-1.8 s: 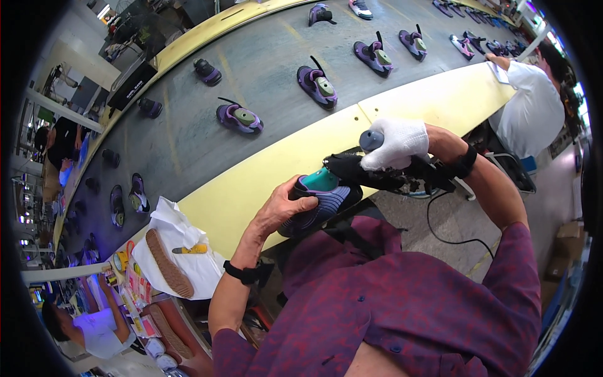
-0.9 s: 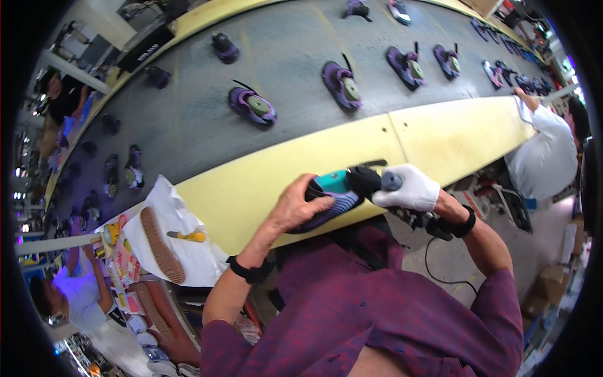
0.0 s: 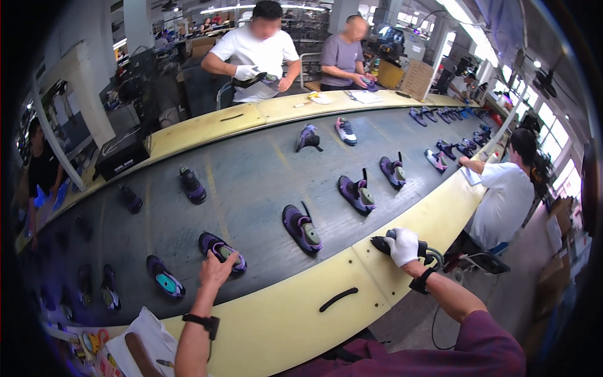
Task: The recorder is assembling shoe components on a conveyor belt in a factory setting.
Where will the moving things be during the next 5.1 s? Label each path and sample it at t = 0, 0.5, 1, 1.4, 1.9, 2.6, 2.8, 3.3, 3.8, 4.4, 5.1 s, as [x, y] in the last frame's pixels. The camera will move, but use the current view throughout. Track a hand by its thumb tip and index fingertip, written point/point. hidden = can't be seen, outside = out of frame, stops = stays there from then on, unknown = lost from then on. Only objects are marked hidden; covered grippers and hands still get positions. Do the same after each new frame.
black handheld steam iron: [398, 247] [410, 240] stops
purple-black shoe with green last: [222, 253] [235, 265] [322, 328] [328, 322] [330, 323] [324, 329] [324, 328] [330, 324] [327, 324] [339, 314] [338, 317]
left hand: [236, 255]/[208, 253] [227, 274]/[226, 262] [316, 326]/[316, 313] [310, 313]/[311, 309] [322, 316]/[320, 313] [332, 354]/[332, 340] [333, 354]/[334, 340] [330, 332]/[324, 317] [332, 331]/[323, 318] [330, 326]/[329, 313] [334, 328]/[330, 320]
right hand: [387, 240]/[393, 233] [360, 272]/[362, 259] [335, 317]/[327, 313] [341, 321]/[335, 312] [338, 319]/[321, 312] [337, 325]/[321, 314] [333, 331]/[324, 315] [333, 328]/[329, 313] [331, 330]/[329, 318] [353, 325]/[344, 319] [326, 315]/[327, 311]

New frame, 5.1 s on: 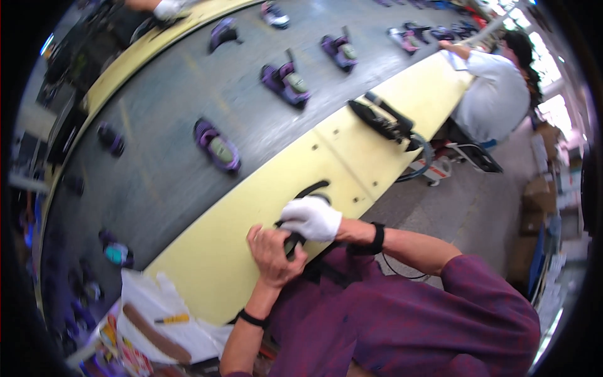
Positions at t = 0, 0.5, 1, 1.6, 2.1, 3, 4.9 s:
black handheld steam iron: [382, 118] [382, 118] [385, 119] [377, 149] [382, 216] [385, 209] [390, 126]
purple-black shoe with green last: [296, 231] [287, 222] [259, 228] [269, 210] [306, 215] [308, 205] [263, 225]
left hand: [296, 244]/[288, 235] [291, 243]/[276, 224] [278, 255]/[248, 243] [286, 232]/[274, 200] [323, 229]/[328, 195] [333, 220]/[334, 190] [320, 222]/[308, 209]
right hand: [284, 227]/[286, 222] [267, 211]/[265, 201] [364, 122]/[367, 117] [372, 159]/[377, 145] [385, 213]/[385, 212] [386, 205]/[385, 208] [377, 114]/[384, 109]

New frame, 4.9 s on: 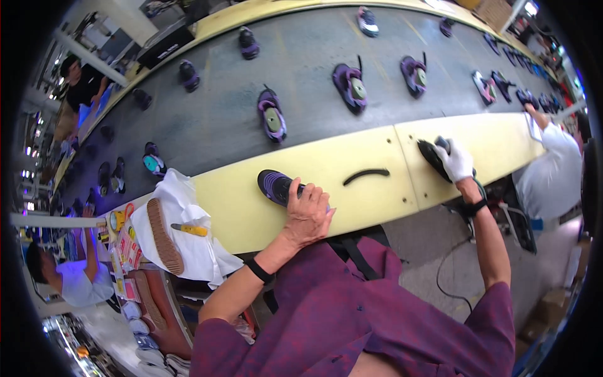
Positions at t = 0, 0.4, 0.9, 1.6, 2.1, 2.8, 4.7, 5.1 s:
black handheld steam iron: [441, 159] [441, 154] [437, 140] [457, 148] stops
purple-black shoe with green last: [287, 191] [210, 112] [205, 114] stops
purple-black shoe with green last: [271, 115] [271, 115] [253, 124] [341, 196] [344, 194] [344, 194] [365, 191] [361, 196]
left hand: [331, 211]/[326, 194] [234, 143]/[231, 129] [272, 123]/[259, 117] [330, 187]/[336, 180] [336, 176]/[340, 176] [342, 222]/[345, 209] [348, 201]/[348, 188] [350, 207]/[351, 195]
right hand: [433, 143]/[442, 141] [442, 142]/[450, 140] [438, 127]/[446, 127] [359, 197]/[352, 183] [359, 200]/[349, 183] [356, 195]/[344, 185] [373, 209]/[373, 197] [351, 186]/[355, 184]

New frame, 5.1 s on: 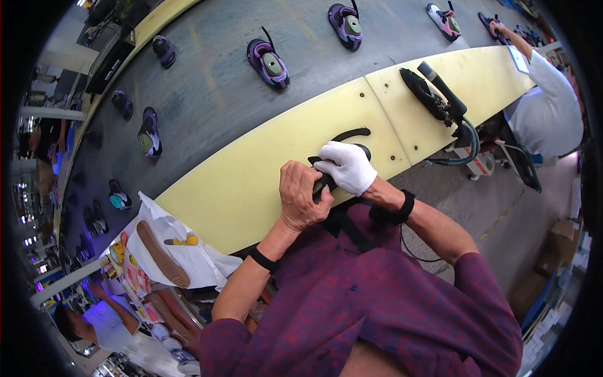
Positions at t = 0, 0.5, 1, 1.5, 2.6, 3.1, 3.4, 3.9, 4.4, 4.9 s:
black handheld steam iron: [432, 93] [432, 93] [433, 89] [424, 91] [417, 167] [414, 176] [416, 173] [415, 171] [439, 91] [445, 89]
purple-black shoe with green last: [330, 174] [334, 172] [341, 168] [312, 178] [381, 166] [382, 162] [385, 162] [378, 157] [239, 139] [188, 109]
left hand: [322, 187]/[318, 175] [328, 183]/[319, 161] [333, 196]/[308, 159] [316, 183]/[279, 167] [356, 184]/[356, 149] [350, 176]/[358, 146] [353, 175]/[359, 146] [380, 172]/[381, 141] [265, 166]/[259, 139] [204, 115]/[191, 102]
right hand: [318, 164]/[322, 161] [303, 149]/[305, 148] [439, 77]/[443, 71] [414, 83]/[425, 80] [422, 171]/[422, 166] [425, 165]/[431, 172] [424, 163]/[432, 170] [421, 160]/[429, 165] [435, 82]/[441, 77] [434, 73]/[442, 68]

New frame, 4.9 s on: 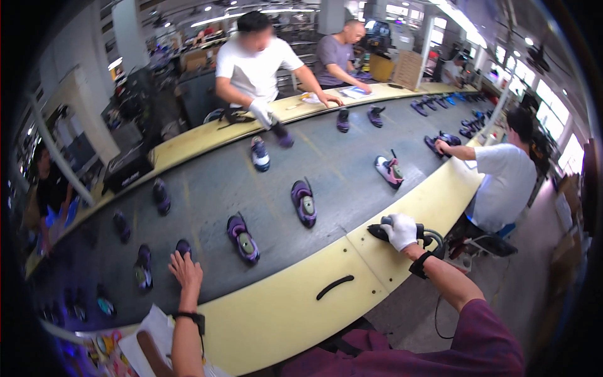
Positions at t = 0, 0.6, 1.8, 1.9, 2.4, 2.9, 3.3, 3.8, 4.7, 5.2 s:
black handheld steam iron: [396, 233] [392, 230] [407, 225] stops
purple-black shoe with green last: [185, 258] [173, 272] stops
purple-black shoe with green last: [243, 239] [243, 239] [243, 239] [243, 239] [243, 239] [235, 240] [234, 242] [320, 309] stops
left hand: [197, 265]/[186, 252] [283, 362]/[283, 358] outside outside outside [247, 247]/[225, 245] [240, 239]/[235, 243] [319, 320]/[314, 301] [310, 299]/[312, 296] [333, 330]/[327, 319]
right hand: [384, 224]/[390, 217] [391, 227]/[389, 215] [373, 337]/[369, 336] [375, 338]/[373, 337] [361, 334]/[368, 331] [377, 327]/[376, 326] [401, 325]/[400, 325] [326, 296]/[323, 293] [336, 306]/[321, 301] [332, 305]/[320, 299]

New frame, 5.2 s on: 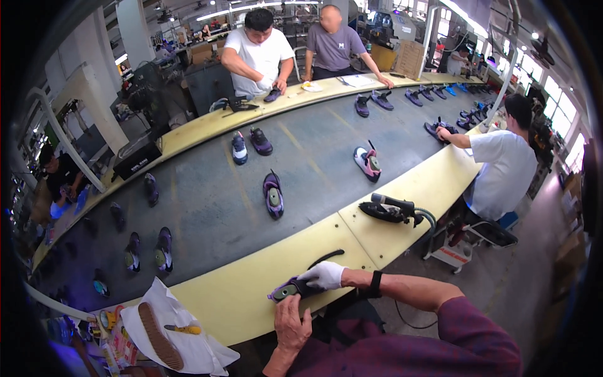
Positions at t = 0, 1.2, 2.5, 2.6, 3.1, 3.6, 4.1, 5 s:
black handheld steam iron: [388, 209] [388, 209] [388, 209] [388, 209] [388, 209] [388, 209] [394, 204] [420, 262]
purple-black shoe with green last: [295, 288] [300, 287] [304, 282] [305, 283] [306, 285] [308, 286] [307, 282] [370, 261]
left hand: [306, 308]/[299, 295] [297, 289]/[293, 278] [306, 292]/[299, 283] [307, 294]/[300, 285] [309, 295]/[300, 286] [311, 291]/[300, 279] [304, 296]/[288, 285] [357, 274]/[358, 247]
right hand: [309, 284]/[298, 278] [311, 292]/[308, 279] [315, 282]/[312, 278] [312, 281]/[308, 277] [305, 282]/[300, 278] [295, 272]/[290, 265] [377, 202]/[382, 195] [417, 253]/[422, 257]

